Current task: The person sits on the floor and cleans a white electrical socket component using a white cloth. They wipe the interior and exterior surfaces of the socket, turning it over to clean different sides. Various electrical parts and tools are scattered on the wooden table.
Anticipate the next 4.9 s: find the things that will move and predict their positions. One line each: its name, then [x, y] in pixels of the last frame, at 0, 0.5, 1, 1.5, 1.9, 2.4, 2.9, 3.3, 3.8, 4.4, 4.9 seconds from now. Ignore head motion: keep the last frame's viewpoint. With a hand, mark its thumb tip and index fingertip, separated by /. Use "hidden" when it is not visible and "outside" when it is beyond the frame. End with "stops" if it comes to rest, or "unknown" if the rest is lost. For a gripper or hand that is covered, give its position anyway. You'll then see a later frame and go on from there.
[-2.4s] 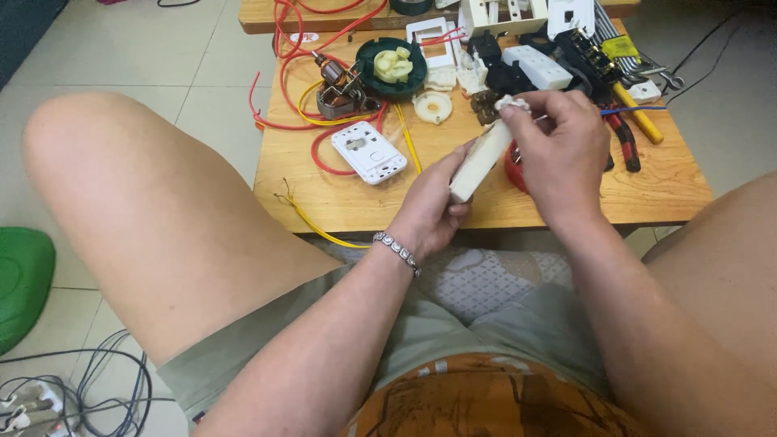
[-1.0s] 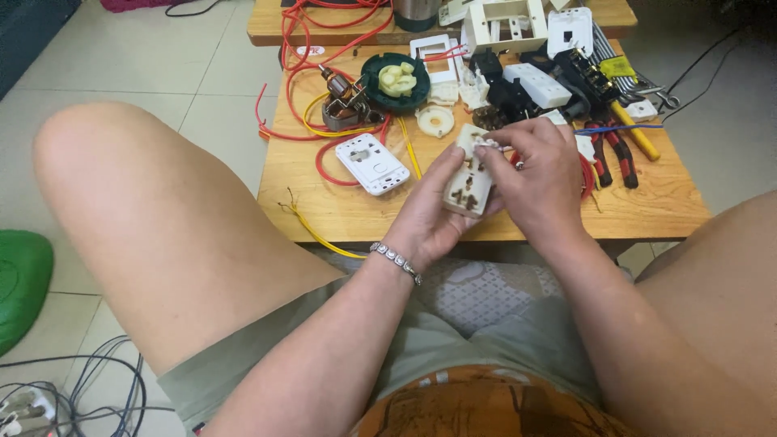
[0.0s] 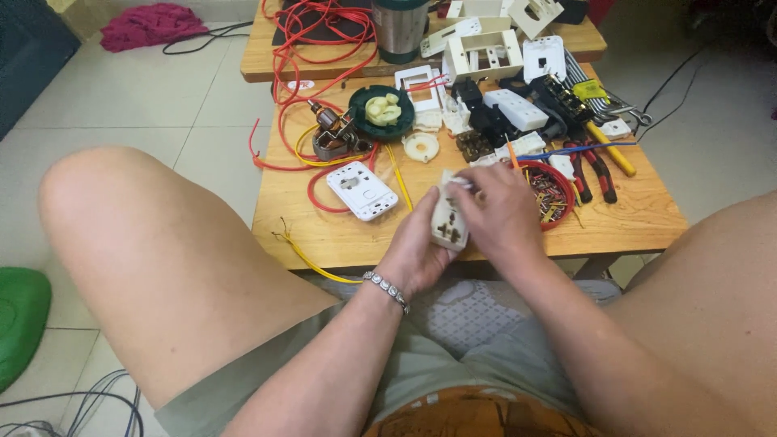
off-white rectangular power socket: [452, 212] [463, 209] [456, 221] [449, 199] [453, 196] [467, 201] [466, 199] [467, 197] [463, 195] [462, 190] [454, 188]
small white cloth wad: [455, 181] [473, 173] [444, 182] [454, 184] [458, 178] [475, 158] [476, 160] [477, 157] [479, 161] [493, 155] [474, 161]
left hand: [432, 186]/[454, 199] [444, 184]/[462, 187] [447, 180]/[461, 186] [423, 177]/[440, 173] [430, 175]/[442, 165] [452, 183]/[460, 167] [450, 179]/[458, 165] [453, 179]/[461, 165] [451, 177]/[459, 162] [439, 167]/[461, 167] [432, 168]/[447, 163]
right hand: [454, 189]/[460, 179] [471, 177]/[481, 170] [447, 191]/[445, 177] [457, 190]/[458, 183] [460, 182]/[464, 175] [480, 166]/[483, 160] [482, 165]/[485, 163] [484, 159]/[484, 155] [485, 164]/[486, 157] [499, 150]/[507, 132] [478, 173]/[480, 158]

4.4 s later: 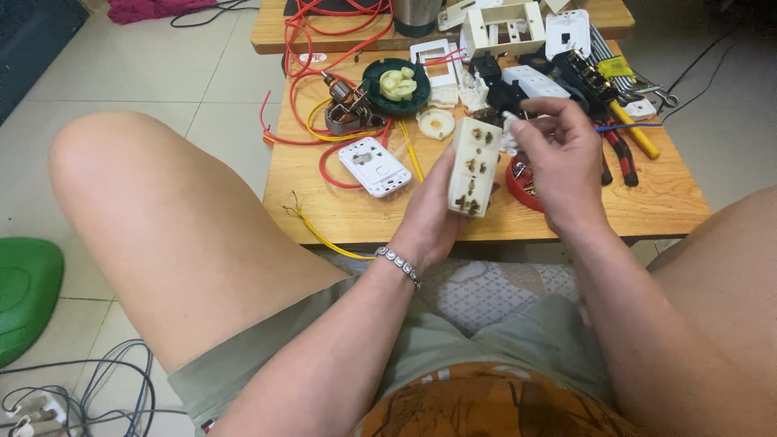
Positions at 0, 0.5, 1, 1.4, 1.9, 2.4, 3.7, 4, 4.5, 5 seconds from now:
off-white rectangular power socket: [475, 168] [467, 165] [471, 172] [463, 169] [445, 156] [443, 157] [449, 155] [454, 150] [442, 149] [448, 174]
small white cloth wad: [510, 130] [489, 136] [485, 142] [469, 151] [458, 168] [457, 168] [458, 163] hidden hidden hidden
left hand: [452, 143]/[474, 144] [444, 144]/[460, 139] [452, 152]/[465, 140] [449, 143]/[462, 140] [419, 141]/[431, 137] [420, 140]/[428, 132] [423, 143]/[427, 128] [437, 145]/[443, 130] [418, 144]/[436, 150] [429, 137]/[456, 160]
right hand: [516, 125]/[525, 105] [492, 149]/[495, 134] [488, 148]/[489, 137] [474, 156]/[474, 147] [465, 172]/[463, 164] [463, 176]/[462, 169] [461, 173]/[463, 170] [454, 173]/[456, 166] [433, 195]/[433, 185] [456, 172]/[456, 162]

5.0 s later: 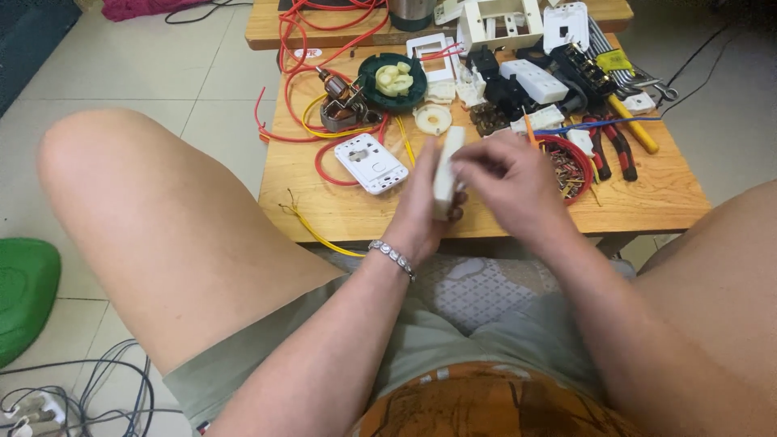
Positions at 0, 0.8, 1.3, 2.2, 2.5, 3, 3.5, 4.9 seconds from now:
off-white rectangular power socket: [448, 171] [458, 184] [454, 185] [429, 168] [430, 165] [435, 161] [451, 164] [456, 169]
small white cloth wad: hidden [452, 165] [441, 172] [448, 179] [446, 171] [466, 162] stops
left hand: [429, 133]/[456, 156] [424, 138]/[449, 146] [414, 141]/[448, 147] [400, 141]/[448, 155] [405, 142]/[448, 158] [405, 142]/[439, 154] [430, 153]/[437, 154] [439, 150]/[453, 166]
right hand: [456, 168]/[456, 158] [460, 168]/[459, 160] [449, 172]/[449, 163] [453, 178]/[450, 168] [450, 172]/[451, 162] [464, 157]/[468, 150] [472, 160]/[472, 144] [471, 165]/[473, 153]

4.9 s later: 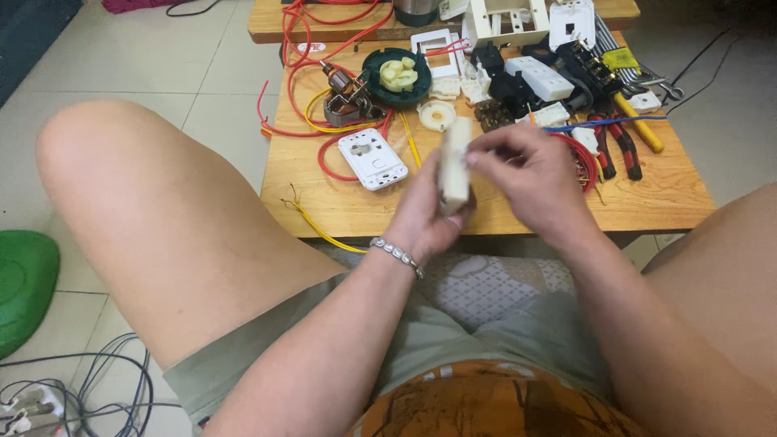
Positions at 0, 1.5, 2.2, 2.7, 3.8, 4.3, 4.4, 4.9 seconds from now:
off-white rectangular power socket: [455, 165] [462, 166] [471, 165] [473, 171] [480, 174] [482, 179] stops
small white cloth wad: [466, 158] [460, 146] [485, 131] [485, 130] [484, 139] [490, 138] [483, 143] [497, 135]
left hand: [438, 146]/[453, 162] [475, 185]/[474, 162] [478, 183]/[472, 159] [475, 149]/[459, 146] [492, 178]/[470, 125] [489, 182]/[470, 128] stops
right hand: [470, 161]/[473, 148] [468, 150]/[471, 144] [493, 136]/[490, 127] [493, 138]/[492, 130] [483, 142]/[484, 133] [492, 141]/[494, 133] [479, 148]/[479, 139] [502, 139]/[503, 132]

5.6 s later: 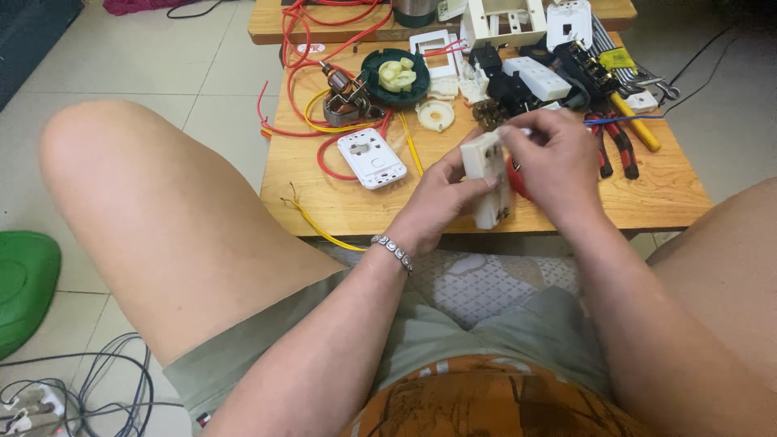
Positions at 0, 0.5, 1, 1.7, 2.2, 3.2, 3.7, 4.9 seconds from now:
off-white rectangular power socket: [486, 177] [475, 160] [467, 161] [467, 157] [468, 164] [468, 165] [461, 159] [469, 170]
small white cloth wad: [500, 130] [502, 127] [477, 144] [481, 143] [473, 146] [473, 146] [477, 147] [470, 150]
left hand: [493, 185]/[475, 134] [458, 126]/[482, 139] [446, 124]/[478, 144] [440, 124]/[473, 146] [446, 128]/[473, 148] [452, 131]/[471, 151] [437, 127]/[464, 148] [451, 137]/[470, 153]
right hand: [507, 136]/[509, 128] [507, 131]/[506, 122] [475, 145]/[479, 137] [488, 142]/[490, 137] [473, 147]/[479, 142] [475, 144]/[477, 140] [483, 145]/[484, 141] [470, 151]/[471, 144]

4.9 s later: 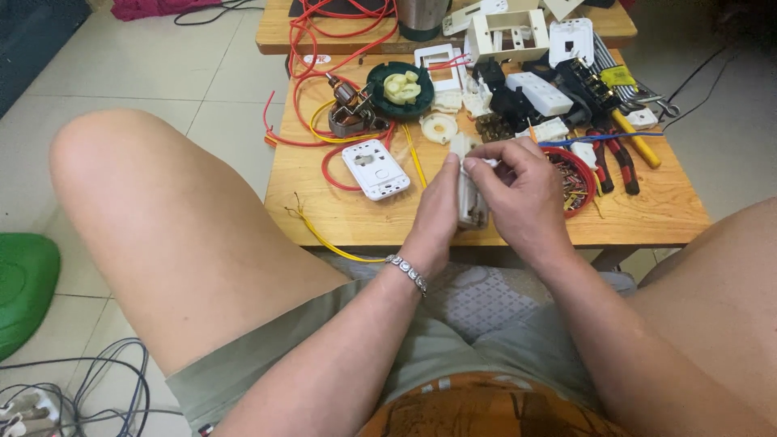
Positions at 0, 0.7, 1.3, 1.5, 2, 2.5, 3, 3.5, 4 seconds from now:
off-white rectangular power socket: [469, 183] [465, 182] [465, 176] [461, 167] [463, 168] [451, 168] [454, 174] stops
left hand: [452, 151]/[470, 166] [445, 151]/[467, 164] [444, 145]/[465, 160] [434, 140]/[455, 147] [440, 144]/[459, 148] [426, 141]/[450, 154] [430, 141]/[449, 155] [434, 143]/[450, 151] [436, 142]/[460, 157]

